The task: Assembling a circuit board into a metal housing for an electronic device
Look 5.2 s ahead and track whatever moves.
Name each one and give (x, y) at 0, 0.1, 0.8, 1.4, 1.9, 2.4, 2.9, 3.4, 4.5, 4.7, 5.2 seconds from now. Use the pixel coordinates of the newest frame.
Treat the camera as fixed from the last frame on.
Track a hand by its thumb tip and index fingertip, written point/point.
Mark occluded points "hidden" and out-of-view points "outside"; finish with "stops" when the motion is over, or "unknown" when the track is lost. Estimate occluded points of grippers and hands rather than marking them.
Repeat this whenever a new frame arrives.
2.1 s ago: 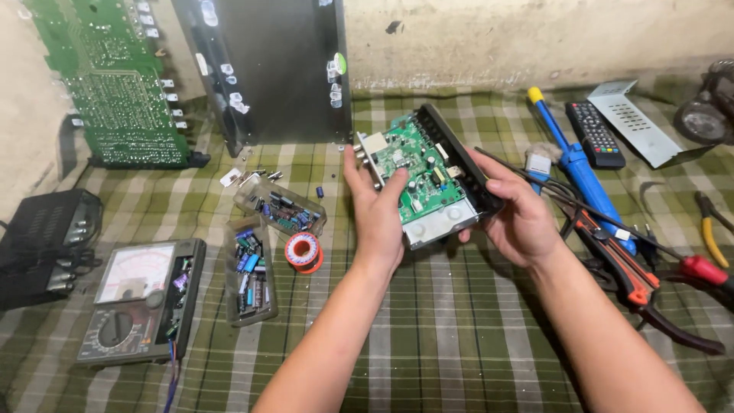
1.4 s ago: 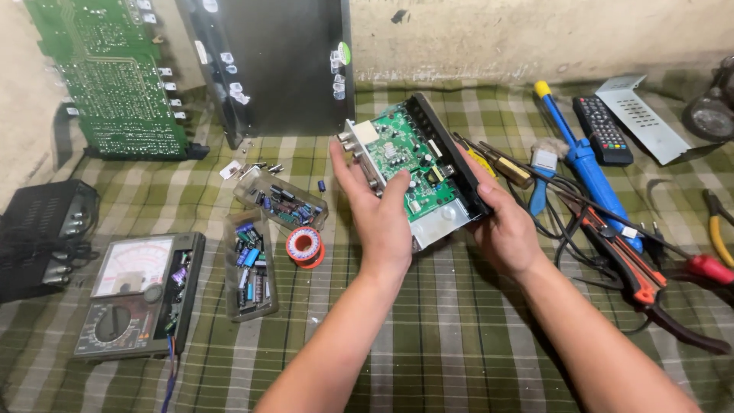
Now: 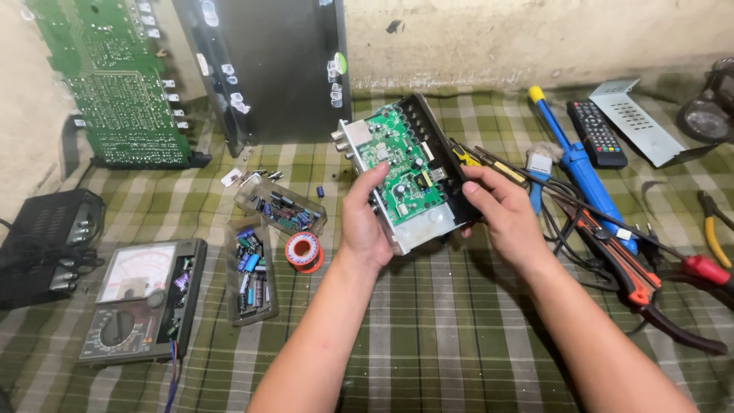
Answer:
metal housing with green circuit board and black front panel: (406, 172) (403, 174) (382, 167) (456, 201) (465, 205) (464, 207) (465, 207) (468, 210) (418, 228) stops
black plastic button strip: hidden hidden (455, 220) (483, 152) (494, 162) hidden hidden hidden hidden hidden hidden
left hand: (385, 164)/(398, 156) (381, 164)/(395, 155) (352, 152)/(366, 146) (448, 184)/(445, 168) (464, 194)/(463, 174) (460, 193)/(461, 174) (459, 189)/(461, 176) (453, 191)/(458, 180) (428, 183)/(420, 187) (437, 190)/(426, 188) (440, 187)/(420, 182)
right hand: (468, 187)/(457, 171) (462, 190)/(450, 174) (476, 224)/(476, 220) (484, 169)/(489, 156) (489, 166)/(494, 158) (486, 168)/(500, 176) (490, 172)/(497, 180) (491, 172)/(505, 176) (439, 229)/(443, 192) (443, 233)/(445, 196) (447, 228)/(449, 196)

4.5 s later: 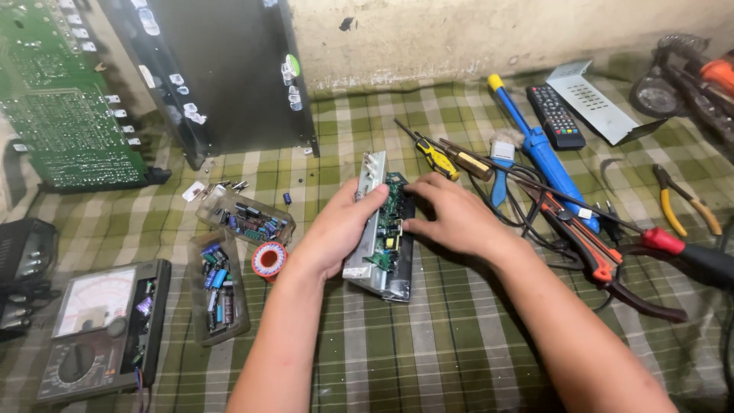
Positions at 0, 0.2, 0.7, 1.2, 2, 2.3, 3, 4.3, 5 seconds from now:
metal housing with green circuit board and black front panel: (385, 229) (388, 232) (390, 232) (395, 232) (388, 230) (390, 232) (392, 233) (389, 228) (386, 204)
left hand: (388, 184)/(383, 188) (397, 191)/(389, 189) (398, 188)/(382, 183) (408, 190)/(397, 184) (389, 204)/(390, 197) (393, 202)/(390, 197) (394, 203)/(393, 197) (382, 180)/(386, 188) (350, 159)/(380, 167)
right hand: (407, 228)/(409, 191) (411, 231)/(411, 195) (416, 226)/(416, 194) (420, 206)/(425, 197) (425, 198)/(429, 199) (427, 195)/(428, 194) (427, 198)/(429, 196) (429, 217)/(430, 221) (429, 176)/(420, 162)

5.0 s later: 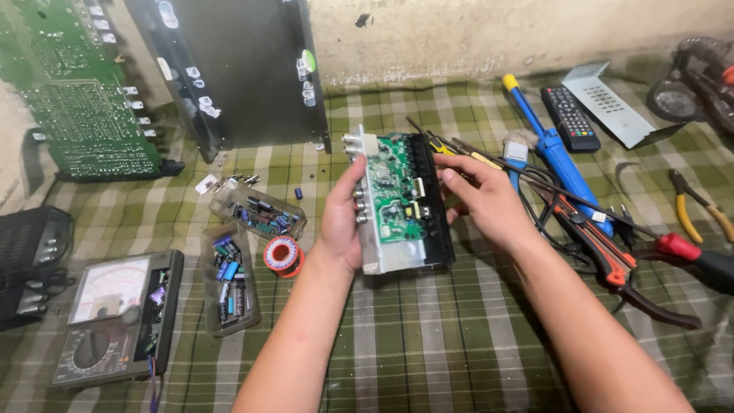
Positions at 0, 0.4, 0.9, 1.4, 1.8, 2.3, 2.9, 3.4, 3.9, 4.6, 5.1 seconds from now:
metal housing with green circuit board and black front panel: (399, 200) (367, 186) (346, 183) (365, 185) (371, 188) (380, 194) stops
left hand: (366, 153)/(395, 162) (326, 146)/(347, 149) (302, 148)/(326, 148) (336, 151)/(358, 154) (348, 153)/(366, 158) (374, 158)/(381, 159) (381, 156)/(384, 155) (379, 157)/(386, 160) (363, 154)/(376, 160) (355, 152)/(373, 159) (328, 155)/(346, 154)
right hand: (443, 173)/(434, 159) (447, 205)/(438, 197) (403, 232)/(405, 216) (426, 197)/(425, 188) (424, 201)/(421, 182) (420, 210)/(414, 203) (413, 215)/(413, 211) (411, 218)/(415, 200) (412, 226)/(412, 196) (419, 208)/(410, 188) (427, 185)/(414, 176)

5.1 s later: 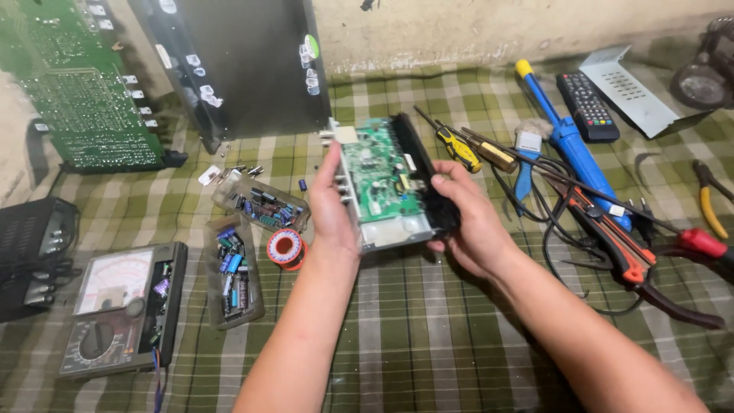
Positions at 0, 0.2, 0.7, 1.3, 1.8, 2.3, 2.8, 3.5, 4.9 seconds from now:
metal housing with green circuit board and black front panel: (390, 181) (395, 180) (397, 182) (394, 182) (394, 179) (363, 168) (351, 164) (337, 168) (399, 185)
left hand: (334, 142)/(353, 141) (346, 142)/(361, 142) (377, 160)/(374, 156) (344, 147)/(372, 136) (337, 141)/(371, 128) (302, 147)/(340, 128) (288, 164)/(326, 135) (287, 169)/(315, 146) (420, 177)/(362, 141)
right hand: (438, 175)/(424, 165) (437, 179)/(425, 140) (435, 182)/(424, 142) (440, 176)/(427, 139) (473, 168)/(431, 139) (369, 264)/(434, 158) (375, 238)/(439, 150) (378, 244)/(423, 155) (433, 207)/(449, 153)

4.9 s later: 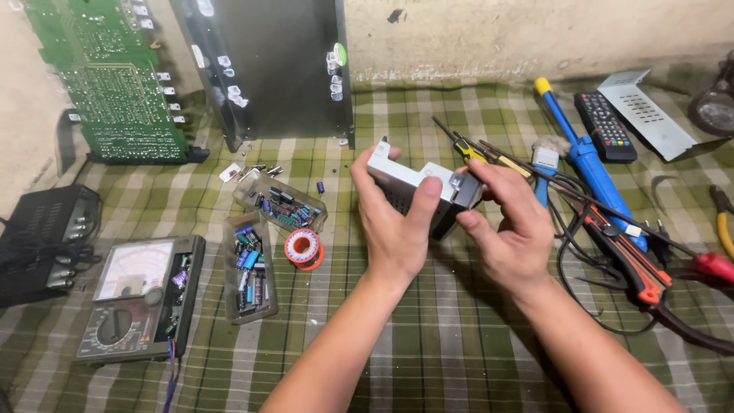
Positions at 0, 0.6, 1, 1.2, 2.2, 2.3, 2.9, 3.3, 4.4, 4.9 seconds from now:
metal housing with green circuit board and black front panel: (422, 190) (423, 199) (431, 199) (431, 202) (436, 210) (439, 211) (427, 204) (430, 205) (432, 195) (417, 188)
left hand: (444, 183)/(386, 147) (439, 188)/(397, 153) (451, 193)/(409, 156) (451, 198)/(412, 156) (462, 197)/(416, 169) (466, 201)/(419, 171) (434, 182)/(404, 158) (441, 176)/(402, 157) (435, 182)/(403, 158) (409, 197)/(374, 199)
right hand: (455, 213)/(472, 162) (465, 211)/(446, 184) (473, 215)/(450, 189) (476, 221)/(436, 181) (506, 208)/(469, 219) (504, 205)/(472, 221) (460, 236)/(455, 201) (473, 224)/(448, 181) (449, 220)/(461, 161) (455, 214)/(433, 172)

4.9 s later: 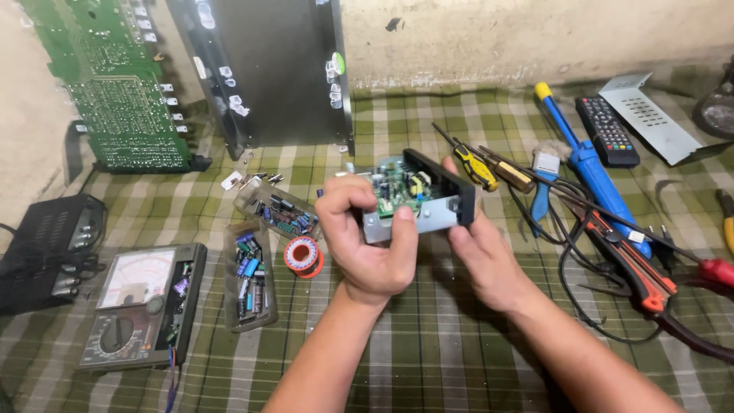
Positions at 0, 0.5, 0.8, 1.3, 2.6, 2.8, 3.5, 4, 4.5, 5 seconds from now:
metal housing with green circuit board and black front panel: (415, 195) (431, 169) (434, 163) (443, 159) (427, 182) (427, 184) (449, 210) (426, 225) (432, 225) (455, 215)
left hand: (408, 205)/(372, 208) (476, 221)/(472, 198) (468, 227)/(473, 216) (497, 261)/(471, 178) (391, 184)/(410, 155) (395, 180)/(416, 165) (422, 193)/(433, 184) (390, 183)/(427, 172) (395, 180)/(428, 173) (449, 207)/(441, 201)
right hand: (454, 221)/(432, 179) (501, 195)/(477, 151) (496, 187)/(470, 152) (506, 174)/(475, 148) (500, 201)/(470, 159) (488, 203)/(466, 155) (508, 199)/(508, 145) (462, 235)/(503, 157) (461, 225)/(499, 153) (520, 181)/(524, 127)

